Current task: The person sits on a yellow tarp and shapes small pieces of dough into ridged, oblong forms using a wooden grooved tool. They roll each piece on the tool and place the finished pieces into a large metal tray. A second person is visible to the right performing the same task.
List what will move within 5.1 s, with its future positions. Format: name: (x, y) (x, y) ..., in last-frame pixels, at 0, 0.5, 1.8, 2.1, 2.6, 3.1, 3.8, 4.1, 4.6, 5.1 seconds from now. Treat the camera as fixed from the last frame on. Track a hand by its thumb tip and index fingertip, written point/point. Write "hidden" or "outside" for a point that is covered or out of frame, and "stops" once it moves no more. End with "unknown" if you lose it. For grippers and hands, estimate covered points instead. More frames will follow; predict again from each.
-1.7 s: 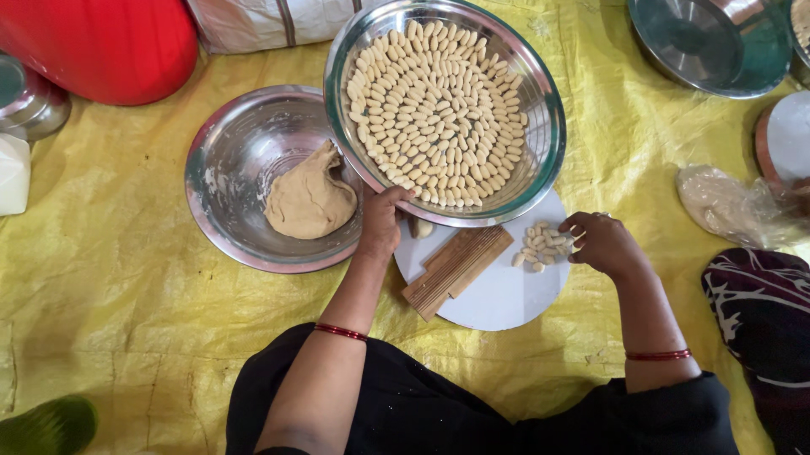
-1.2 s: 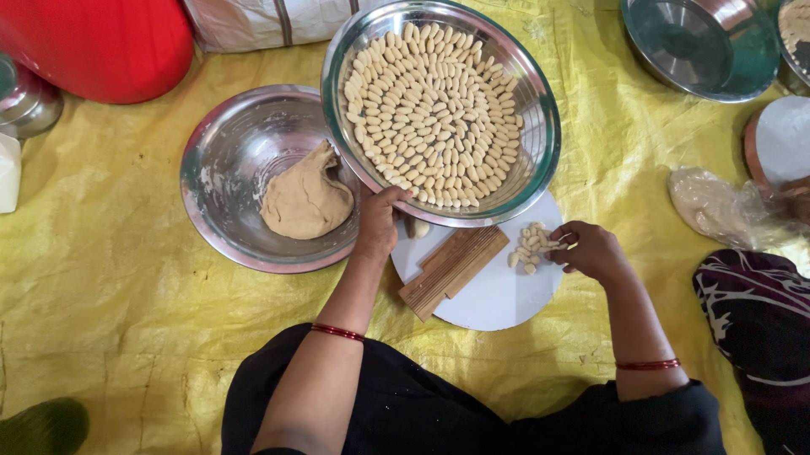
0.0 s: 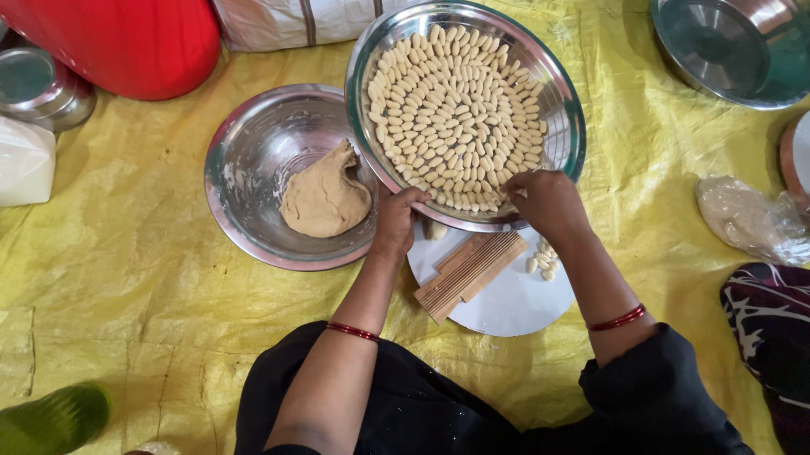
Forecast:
handful of ridged dough pieces: (542, 222) (511, 201) (516, 191) (505, 205) (508, 202) (511, 199) (516, 195) hidden hidden hidden
right hand: (510, 198)/(504, 188) (509, 199)/(501, 195) (509, 197)/(508, 187) (507, 206)/(504, 196) (507, 199)/(508, 194) (511, 200)/(505, 190) (519, 197)/(520, 185) (508, 198)/(513, 188) (510, 196)/(514, 192) (578, 259)/(576, 239)

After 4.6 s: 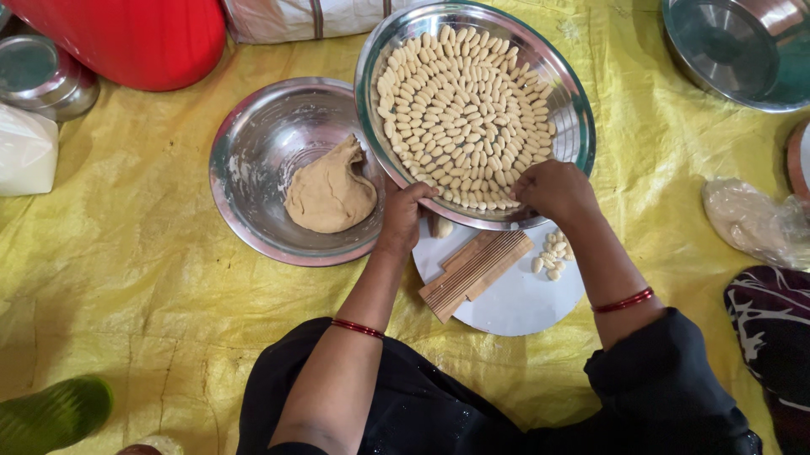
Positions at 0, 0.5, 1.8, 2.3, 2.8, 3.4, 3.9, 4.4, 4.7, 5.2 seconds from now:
handful of ridged dough pieces: hidden hidden (570, 237) (570, 237) (573, 239) (569, 200) (545, 189) (542, 187) (541, 185) hidden
right hand: (516, 194)/(520, 189) (583, 257)/(582, 238) (525, 196)/(538, 194) (582, 238)/(576, 221) (577, 239)/(577, 231) (565, 204)/(564, 193) (529, 203)/(532, 192) (524, 199)/(527, 193) (539, 182)/(537, 175) (531, 197)/(540, 187)

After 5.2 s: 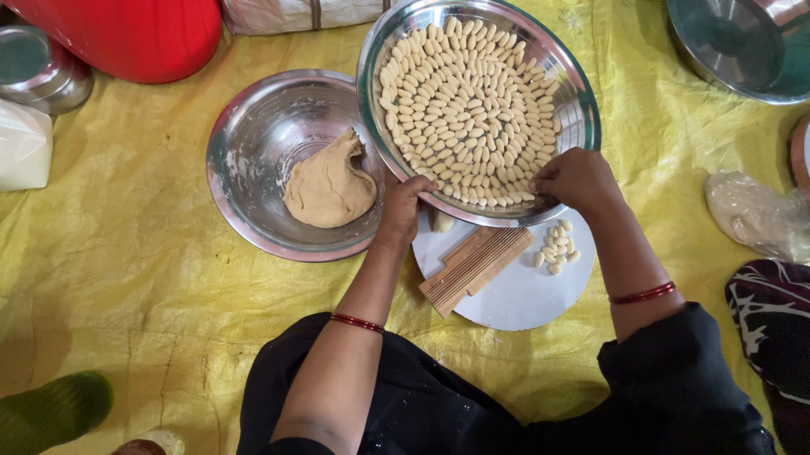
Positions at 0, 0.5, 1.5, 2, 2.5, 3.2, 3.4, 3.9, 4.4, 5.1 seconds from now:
large metal tray of shaped dough pieces: (478, 110) (480, 111) (488, 115) (500, 115) (512, 125) (513, 121) (508, 118) (512, 119) stops
left hand: (433, 185)/(418, 150) (433, 184)/(419, 150) (432, 184)/(421, 150) (432, 181)/(408, 144) (436, 204)/(403, 165) (441, 172)/(417, 145) (437, 172)/(415, 146) (443, 181)/(420, 150) stops
right hand: (532, 189)/(542, 179) (533, 191)/(535, 184) (571, 197)/(572, 192) (568, 197)/(567, 194) (563, 200)/(561, 198) (555, 202)/(553, 201) (579, 202)/(568, 202) (568, 223)/(584, 221) (573, 222)/(587, 216) (562, 193)/(556, 186)

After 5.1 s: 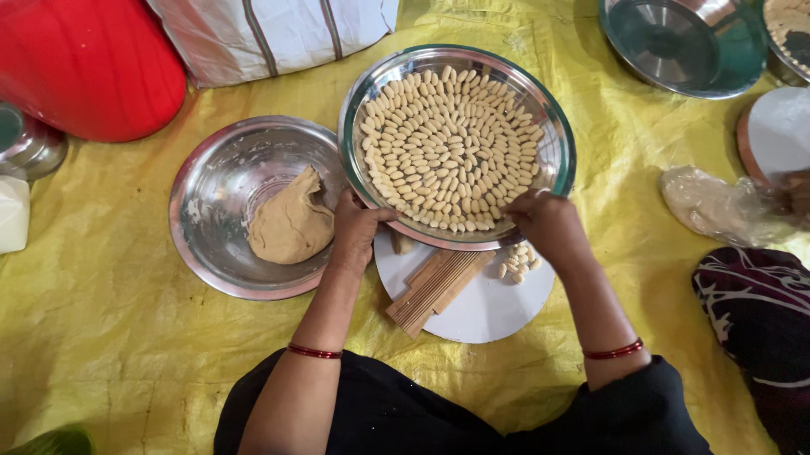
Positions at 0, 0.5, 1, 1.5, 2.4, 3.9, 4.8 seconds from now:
right hand: (510, 212)/(504, 205) (502, 222)/(489, 213) (492, 216)/(488, 203) (496, 216)/(496, 205) (499, 214)/(496, 208) (501, 215)/(485, 202) (535, 276)/(545, 261)

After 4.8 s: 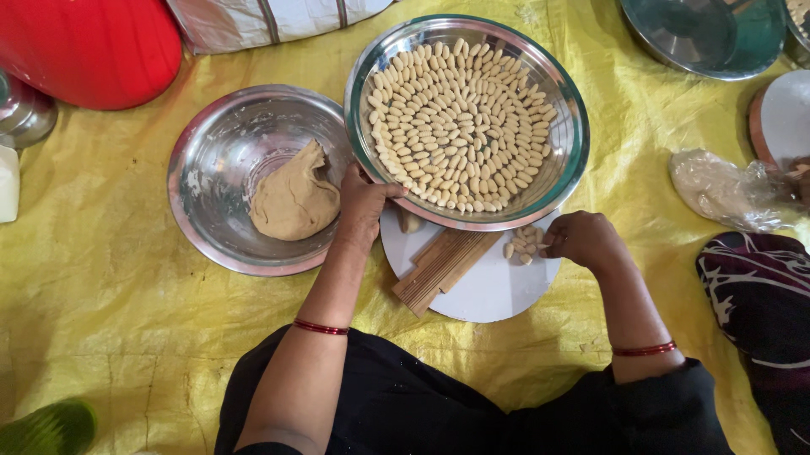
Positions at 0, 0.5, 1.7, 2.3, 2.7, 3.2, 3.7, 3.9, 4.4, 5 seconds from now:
right hand: (541, 255)/(551, 240) (545, 253)/(554, 239) (561, 188)/(535, 182) (537, 247)/(548, 231) (556, 197)/(558, 188) (523, 193)/(512, 187) (590, 201)/(589, 190) (582, 186)/(590, 182) (522, 193)/(518, 190) (524, 184)/(520, 181)

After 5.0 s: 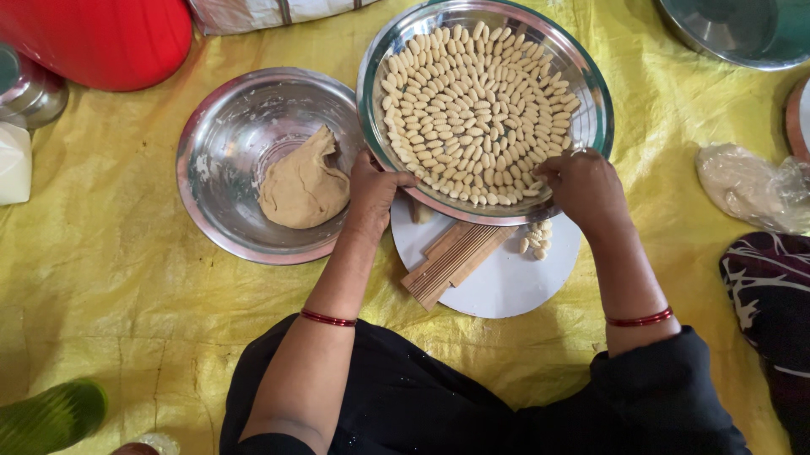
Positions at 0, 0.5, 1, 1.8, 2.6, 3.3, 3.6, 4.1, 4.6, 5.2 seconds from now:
handful of ridged dough pieces: (538, 239) (538, 239) (538, 239) (538, 239) (538, 239) (538, 239) (536, 240) (571, 241) (575, 260) (567, 292)
right hand: (542, 176)/(538, 172) (540, 186)/(533, 188) (543, 178)/(535, 180) (543, 184)/(541, 187) (531, 182)/(528, 182) (531, 243)/(548, 207) (515, 261)/(535, 221) (573, 233)/(569, 229) (567, 259)/(571, 264) (555, 302)/(569, 288)

